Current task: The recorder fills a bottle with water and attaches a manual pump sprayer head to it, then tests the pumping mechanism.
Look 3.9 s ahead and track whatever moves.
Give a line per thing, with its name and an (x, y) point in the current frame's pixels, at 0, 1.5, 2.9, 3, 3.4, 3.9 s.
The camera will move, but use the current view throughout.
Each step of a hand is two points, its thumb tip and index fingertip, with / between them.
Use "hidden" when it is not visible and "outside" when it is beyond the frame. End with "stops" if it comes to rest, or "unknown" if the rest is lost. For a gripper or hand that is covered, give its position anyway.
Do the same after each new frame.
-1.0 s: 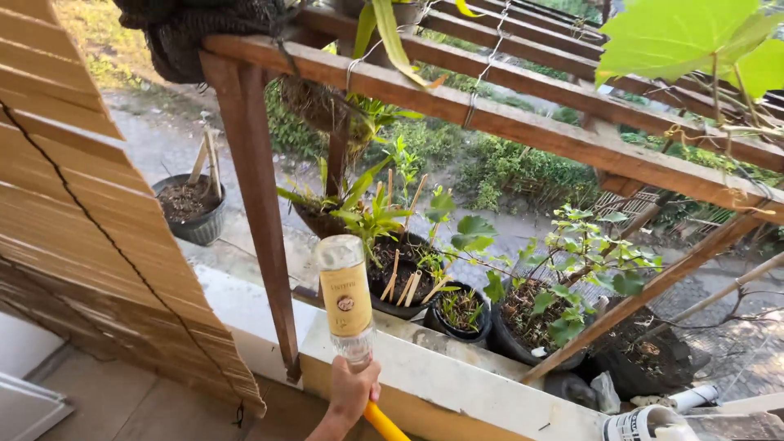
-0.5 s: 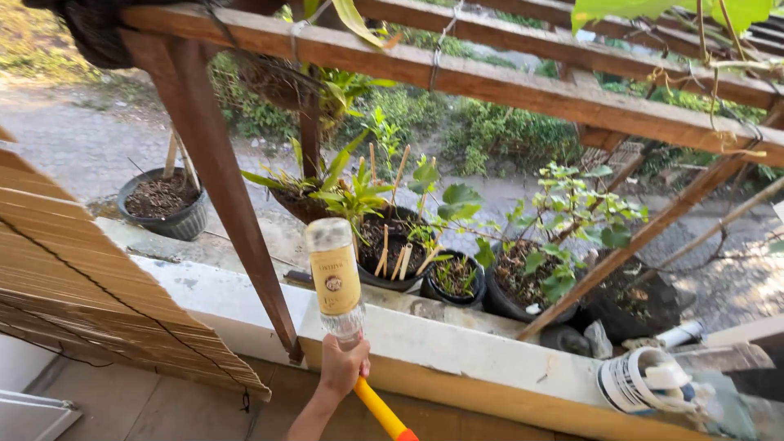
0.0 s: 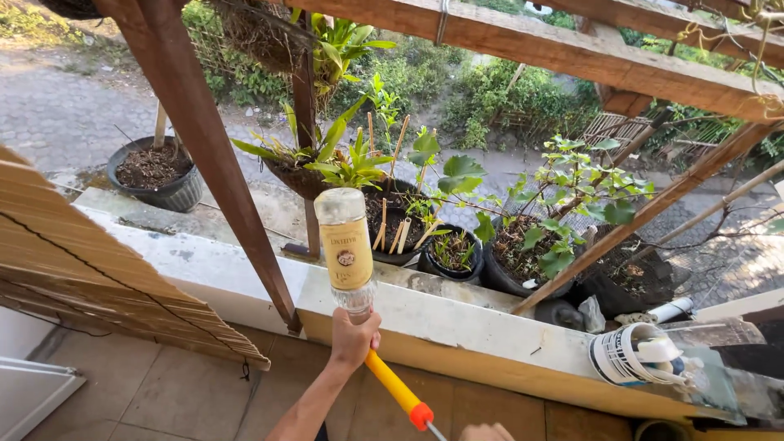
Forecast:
clear bottle with yellow pump sprayer: (350, 278) (360, 292) (360, 291) (361, 287) (344, 278) (345, 280)
left hand: (378, 316)/(373, 316) (386, 334)/(382, 335) (389, 330)/(384, 329) (389, 329)/(384, 328) (376, 315)/(368, 313) (383, 311)/(375, 309)
right hand: (460, 439)/(472, 440) outside (457, 433)/outside (452, 430)/outside outside outside

